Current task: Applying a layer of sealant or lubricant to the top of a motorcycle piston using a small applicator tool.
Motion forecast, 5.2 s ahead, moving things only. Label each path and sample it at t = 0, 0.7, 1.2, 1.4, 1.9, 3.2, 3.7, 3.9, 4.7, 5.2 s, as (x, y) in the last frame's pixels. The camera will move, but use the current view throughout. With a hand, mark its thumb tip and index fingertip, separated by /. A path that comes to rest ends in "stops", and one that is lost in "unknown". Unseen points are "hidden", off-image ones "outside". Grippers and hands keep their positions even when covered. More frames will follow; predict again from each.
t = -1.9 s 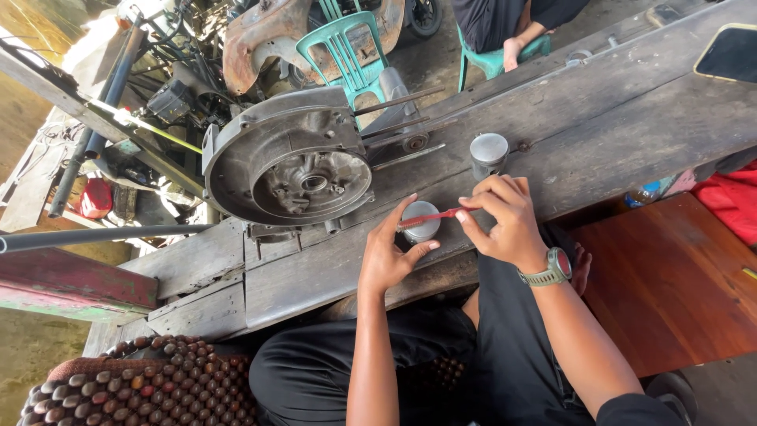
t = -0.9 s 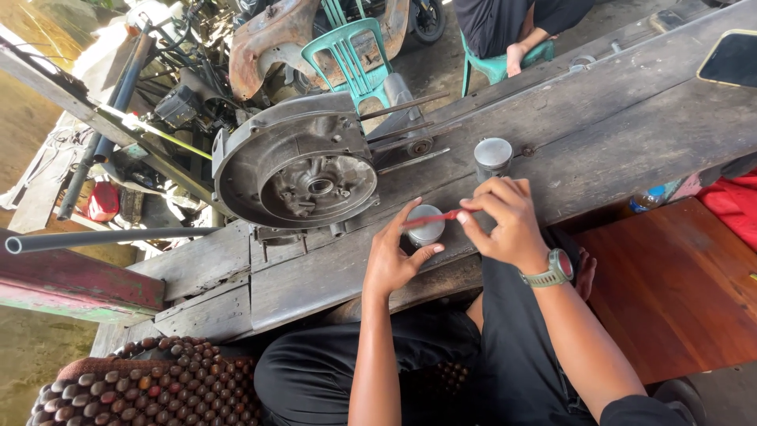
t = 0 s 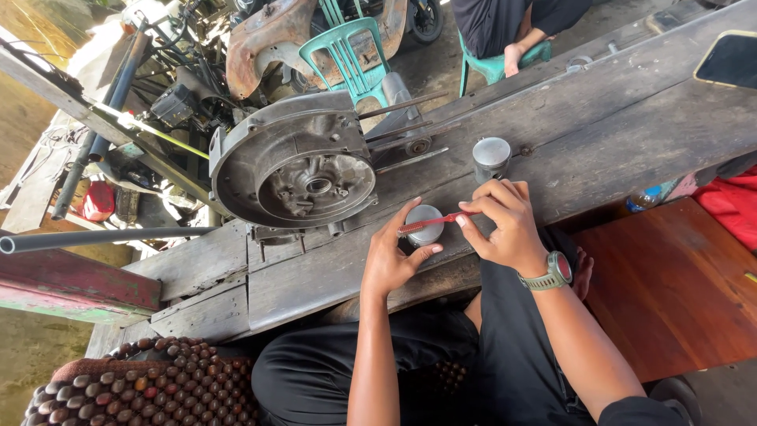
small red-handled brush: (436, 221) (439, 217) (444, 208) (443, 210) (438, 222) (442, 220) (442, 218) (446, 215) (439, 224) (454, 204)
right hand: (460, 212)/(461, 212) (462, 210)/(464, 209) (469, 204)/(473, 203) (468, 205)/(470, 203) (461, 213)/(463, 212) (466, 214)/(471, 212) (464, 212)/(469, 210) (469, 210)/(472, 208) (460, 217)/(464, 215) (482, 201)/(483, 199)

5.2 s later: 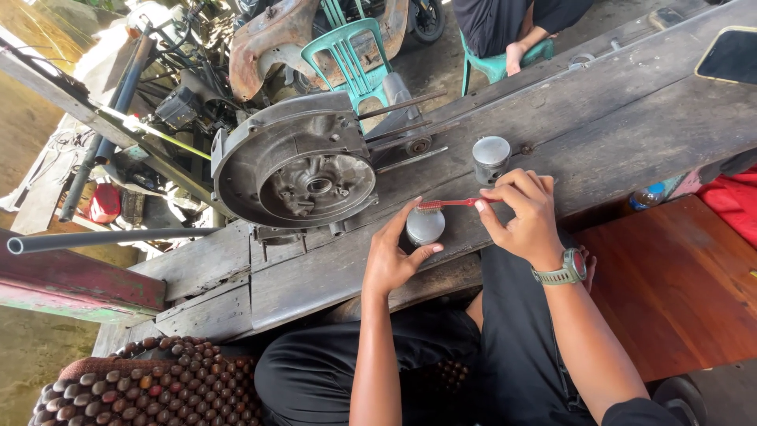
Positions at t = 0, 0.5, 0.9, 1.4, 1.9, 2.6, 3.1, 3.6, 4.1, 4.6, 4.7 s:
small red-handled brush: (454, 202) (442, 218) (440, 225) (449, 215) (447, 219) (449, 217) (450, 210) (448, 216) (450, 210) (449, 217) (450, 210)
right hand: (482, 200)/(483, 197) (464, 212)/(469, 209) (461, 217)/(466, 214) (472, 207)/(476, 207) (468, 211)/(472, 210) (470, 209)/(472, 210) stops

